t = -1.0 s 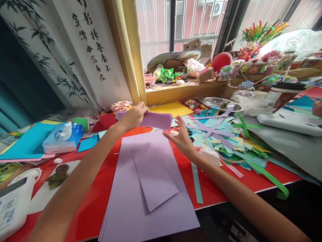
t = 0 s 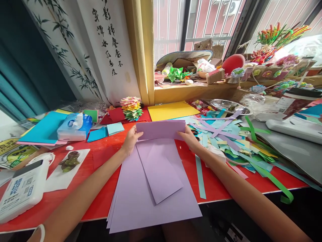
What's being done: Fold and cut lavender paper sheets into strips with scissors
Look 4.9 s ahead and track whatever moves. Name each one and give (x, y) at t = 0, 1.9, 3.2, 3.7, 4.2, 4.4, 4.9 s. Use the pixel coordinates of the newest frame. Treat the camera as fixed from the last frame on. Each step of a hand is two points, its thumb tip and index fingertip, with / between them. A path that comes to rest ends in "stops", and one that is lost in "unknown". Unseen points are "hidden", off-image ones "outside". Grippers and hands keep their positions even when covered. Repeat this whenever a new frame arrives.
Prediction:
stack of lavender paper strips: (160, 130) hidden (147, 124) stops
small lavender paper sheet: (158, 171) (158, 171) (162, 165) (162, 180) (163, 192) (166, 184) (164, 192)
right hand: (178, 131)/(177, 124) (172, 135)/(170, 133) (160, 147)/(164, 152) (160, 146)/(159, 143) (160, 142)/(158, 154) (161, 145)/(162, 149) (159, 153)/(157, 153)

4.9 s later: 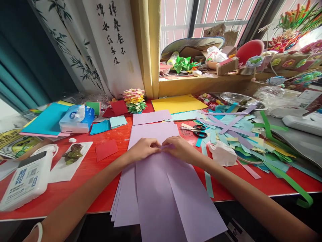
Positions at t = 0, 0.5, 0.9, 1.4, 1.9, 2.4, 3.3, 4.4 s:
small lavender paper sheet: (169, 188) (167, 189) (167, 190) (168, 190) (166, 175) (160, 168) (165, 167) (160, 155)
left hand: (162, 149)/(161, 151) (161, 146)/(162, 150) (161, 147)/(163, 150) (160, 147)/(162, 151) (154, 140)/(157, 140) (147, 137)/(146, 137) (147, 140)/(144, 141) (143, 139)/(142, 130)
right hand: (164, 149)/(161, 149) (166, 148)/(162, 151) (165, 148)/(162, 152) (163, 149)/(161, 152) (163, 147)/(158, 138) (163, 144)/(159, 136) unknown

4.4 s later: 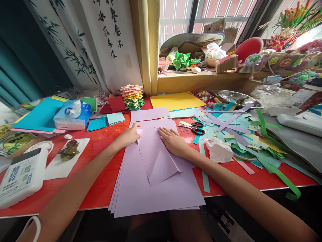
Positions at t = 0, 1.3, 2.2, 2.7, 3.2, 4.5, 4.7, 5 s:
small lavender paper sheet: (158, 152) (159, 149) (159, 144) (158, 146) (157, 142) (155, 140) (155, 141) (153, 138)
left hand: (141, 135)/(141, 127) (145, 139)/(143, 125) (143, 134)/(143, 123) (145, 141)/(145, 127) (143, 135)/(142, 123) (144, 144)/(142, 128) (143, 146)/(142, 128) (140, 138)/(139, 122)

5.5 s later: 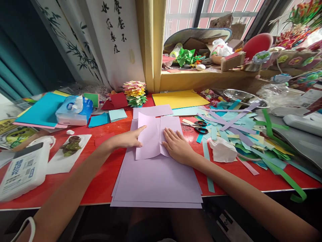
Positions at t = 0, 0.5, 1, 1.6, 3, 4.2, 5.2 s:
small lavender paper sheet: (153, 136) (150, 137) (141, 132) (149, 136) (150, 139) (149, 139) (155, 131)
lavender paper strip: hidden hidden (169, 136) (171, 136) (168, 144) (172, 150) (153, 148)
large lavender paper sheet: (157, 167) (157, 167) (157, 167) (157, 167) (152, 177) (156, 175) (155, 169)
left hand: (143, 145)/(146, 125) (140, 147)/(146, 127) (136, 136)/(142, 128) (143, 143)/(145, 146) (142, 143)/(146, 148) (140, 144)/(145, 148) (148, 132)/(146, 143)

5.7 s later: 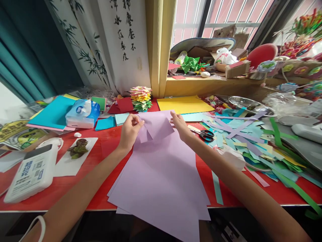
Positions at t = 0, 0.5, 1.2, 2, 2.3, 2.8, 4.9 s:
small lavender paper sheet: (155, 125) (155, 123) (148, 125) (152, 131) (155, 123) (161, 127) (161, 112)
lavender paper strip: (148, 136) (163, 136) (161, 140) (166, 143) (166, 136) (161, 129) (160, 113)
left hand: (143, 122)/(138, 123) (143, 122)/(139, 121) (133, 120)/(131, 116) (138, 132)/(135, 131) (139, 122)/(136, 122) (142, 120)/(143, 120) (146, 115)/(144, 114)
right hand: (170, 113)/(171, 116) (166, 126)/(167, 128) (177, 139)/(174, 129) (177, 131)/(176, 125) (179, 124)/(178, 126) (182, 122)/(181, 124) (175, 112)/(178, 109)

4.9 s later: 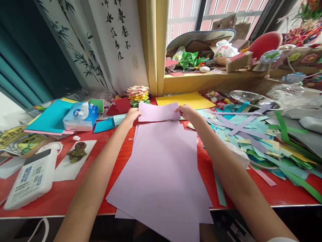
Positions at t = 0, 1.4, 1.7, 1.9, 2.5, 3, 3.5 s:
stack of lavender paper strips: (158, 116) (155, 110) (154, 110) (154, 115) stops
right hand: (174, 110)/(177, 107) (173, 111)/(171, 110) (174, 112)/(173, 112) (173, 114)/(170, 114) (185, 143)/(188, 141) (182, 141)/(182, 130) (184, 137)/(182, 131)

